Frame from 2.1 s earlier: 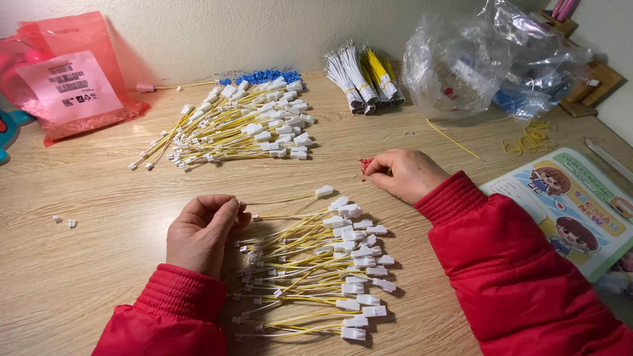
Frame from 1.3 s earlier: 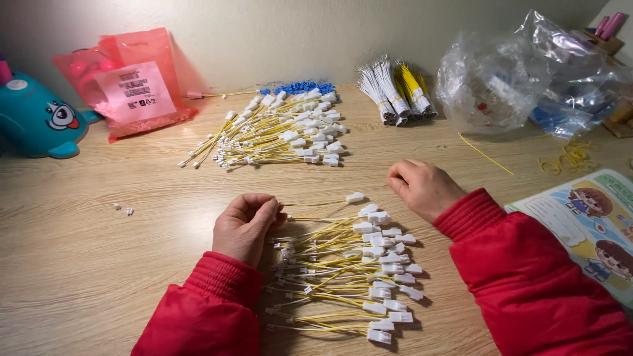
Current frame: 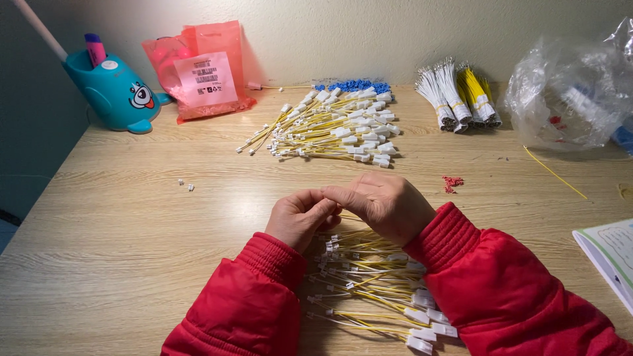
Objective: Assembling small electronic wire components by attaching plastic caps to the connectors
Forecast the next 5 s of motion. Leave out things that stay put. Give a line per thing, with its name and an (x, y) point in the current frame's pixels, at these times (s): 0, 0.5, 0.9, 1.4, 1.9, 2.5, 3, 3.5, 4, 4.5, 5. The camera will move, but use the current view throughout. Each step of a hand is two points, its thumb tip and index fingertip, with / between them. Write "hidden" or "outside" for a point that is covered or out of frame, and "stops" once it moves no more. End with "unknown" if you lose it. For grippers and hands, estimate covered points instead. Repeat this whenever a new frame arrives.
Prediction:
yellow wire with white connectors: (350, 218) (351, 217) (351, 218) (352, 220) (353, 220) (348, 218) (347, 219) (349, 218) (346, 218) (348, 217) (382, 220)
left hand: (339, 199)/(338, 200) (335, 197)/(334, 197) (334, 199)/(334, 200) (334, 200)/(336, 199) (331, 197)/(333, 193) (325, 193)/(324, 191) (326, 196)/(320, 185) (327, 200)/(319, 183) (330, 201)/(323, 182) (330, 200)/(322, 180) (340, 210)/(345, 205)
right hand: (338, 200)/(325, 189) (334, 197)/(328, 188) (334, 201)/(329, 197) (334, 198)/(328, 200) (337, 196)/(332, 196) (335, 195)/(332, 193) (335, 198)/(332, 198) (336, 200)/(330, 195) (344, 201)/(335, 196) (345, 203)/(335, 197) (381, 173)/(380, 175)

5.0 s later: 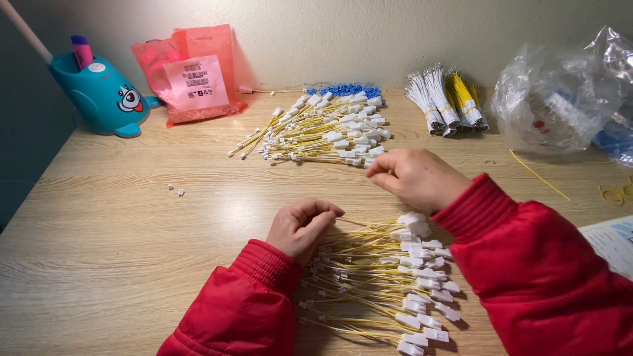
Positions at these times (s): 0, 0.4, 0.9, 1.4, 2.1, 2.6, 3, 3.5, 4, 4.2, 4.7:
yellow wire with white connectors: hidden hidden (319, 152) (341, 161) (369, 189) (359, 196) stops
left hand: (332, 216)/(337, 210) (334, 214)/(338, 205) (326, 207)/(326, 190) (307, 201)/(293, 173) (316, 199)/(318, 189) (314, 201)/(312, 203) (314, 202)/(311, 205) (314, 203)/(311, 205) (317, 204)/(313, 203) stops
right hand: (373, 178)/(371, 180) (345, 158)/(346, 153) (356, 146)/(355, 144) (382, 165)/(377, 151) (411, 200)/(410, 187) (448, 184)/(444, 184) (456, 195)/(444, 192) (447, 198)/(444, 196) (440, 202)/(441, 200) (438, 195)/(443, 199) (401, 189)/(399, 184)

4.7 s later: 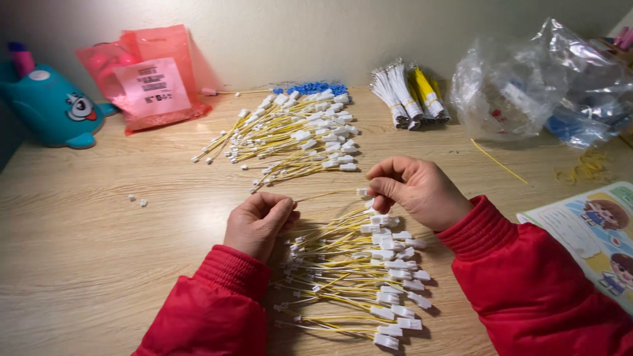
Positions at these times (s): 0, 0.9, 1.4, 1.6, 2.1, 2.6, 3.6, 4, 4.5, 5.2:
yellow wire with white connectors: (331, 193) (308, 204) (305, 207) (305, 208) (311, 211) (312, 212) (331, 220) hidden hidden hidden
yellow wire with white connectors: hidden hidden hidden hidden hidden hidden hidden hidden (298, 169) (313, 172)
tiny red plastic cap: (369, 179) (300, 198) (297, 198) (296, 198) hidden hidden hidden hidden hidden hidden
left hand: (292, 201)/(289, 201) (289, 198)/(282, 190) (290, 200)/(282, 190) (290, 199)/(283, 189) (292, 201)/(285, 188) (293, 204)/(286, 188) (303, 212)/(304, 197) (314, 233)/(313, 210) (307, 224)/(310, 220) (284, 204)/(283, 186)
right hand: (370, 183)/(368, 179) (302, 199)/(301, 193) (293, 203)/(289, 199) (296, 202)/(295, 199) (297, 205)/(297, 208) (303, 203)/(302, 202) (351, 213)/(349, 216) (349, 229)/(351, 221) (329, 166)/(331, 161) (365, 170)/(361, 161)

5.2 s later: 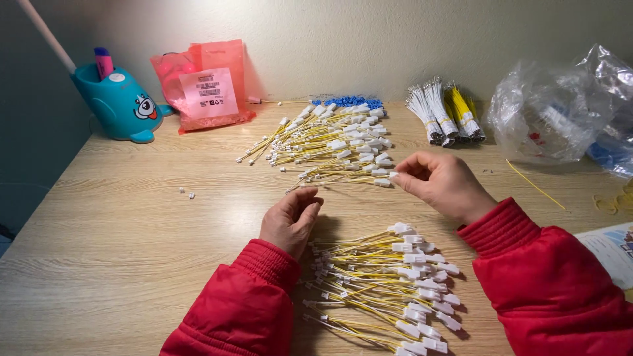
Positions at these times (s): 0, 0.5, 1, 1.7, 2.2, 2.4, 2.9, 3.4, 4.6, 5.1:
yellow wire with white connectors: (348, 178) (370, 196) (365, 203) (360, 200) (362, 201) (362, 202) (363, 203) (357, 201) (334, 206) (336, 209)
tiny red plastic cap: hidden hidden hidden hidden hidden hidden hidden (397, 192) (331, 203) hidden
left hand: (319, 206)/(318, 189) (320, 201)/(317, 184) (320, 202)/(319, 192) (316, 205)/(318, 206) (319, 208)/(320, 208) (318, 207)/(320, 207) (324, 208)/(323, 205) (324, 206)/(319, 202) (323, 201)/(318, 197) (325, 205)/(318, 192)
right hand: (398, 180)/(395, 171) (415, 202)/(415, 192) (413, 210)/(414, 198) (465, 198)/(451, 197) (462, 202)/(446, 199) (447, 203)/(443, 200) (437, 205)/(440, 204) (405, 199)/(400, 191) (331, 205)/(329, 202) (334, 208)/(333, 206)

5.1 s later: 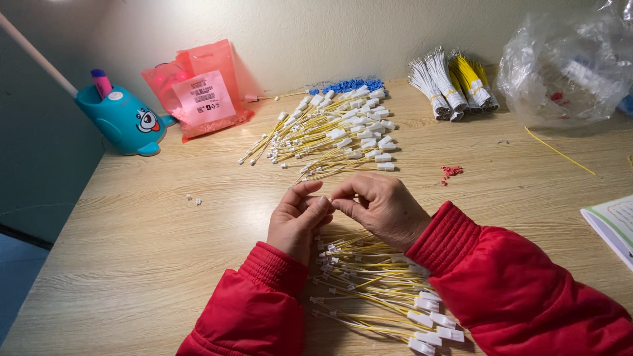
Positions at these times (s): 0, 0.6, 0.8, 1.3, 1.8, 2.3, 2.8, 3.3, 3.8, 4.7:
yellow wire with white connectors: (336, 203) (335, 205) (335, 204) (336, 208) (342, 207) (361, 222) hidden hidden hidden hidden
yellow wire with white connectors: hidden hidden hidden hidden hidden hidden hidden (337, 165) (341, 157) (370, 188)
left hand: (326, 199)/(319, 186) (325, 200)/(318, 184) (325, 200)/(318, 184) (329, 202)/(320, 183) (333, 205)/(323, 182) (347, 220)/(337, 189) (336, 215)/(338, 208) (339, 212)/(340, 207) (320, 197)/(315, 187) (320, 193)/(323, 189)
right hand: (332, 202)/(331, 200) (332, 201)/(329, 200) (332, 199)/(330, 199) (333, 207)/(332, 207) (345, 207)/(340, 205) (370, 219)/(361, 231) (384, 165)/(380, 160) (369, 157)/(373, 156) (378, 150)/(379, 147) (420, 182)/(410, 184)

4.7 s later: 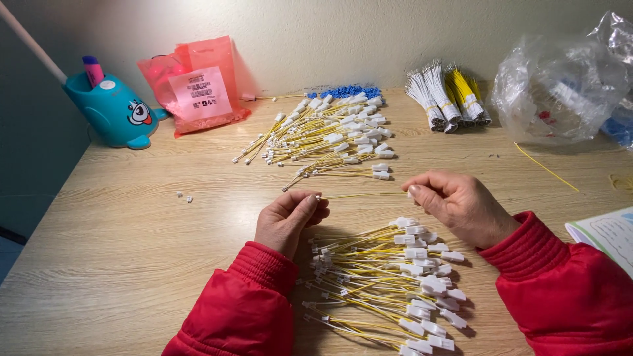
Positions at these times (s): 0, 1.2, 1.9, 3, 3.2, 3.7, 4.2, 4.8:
yellow wire with white connectors: (366, 195) (360, 203) (360, 203) (335, 201) stops
tiny red plastic cap: hidden hidden hidden (344, 210) (327, 202) (336, 196) (337, 199) (339, 200)
right hand: (416, 191)/(405, 193) (457, 194)/(443, 198) (447, 197)/(445, 194) (348, 215)/(342, 206) (332, 207)/(328, 199) (335, 196)/(332, 192) (339, 203)/(334, 194) (342, 203)/(335, 195)

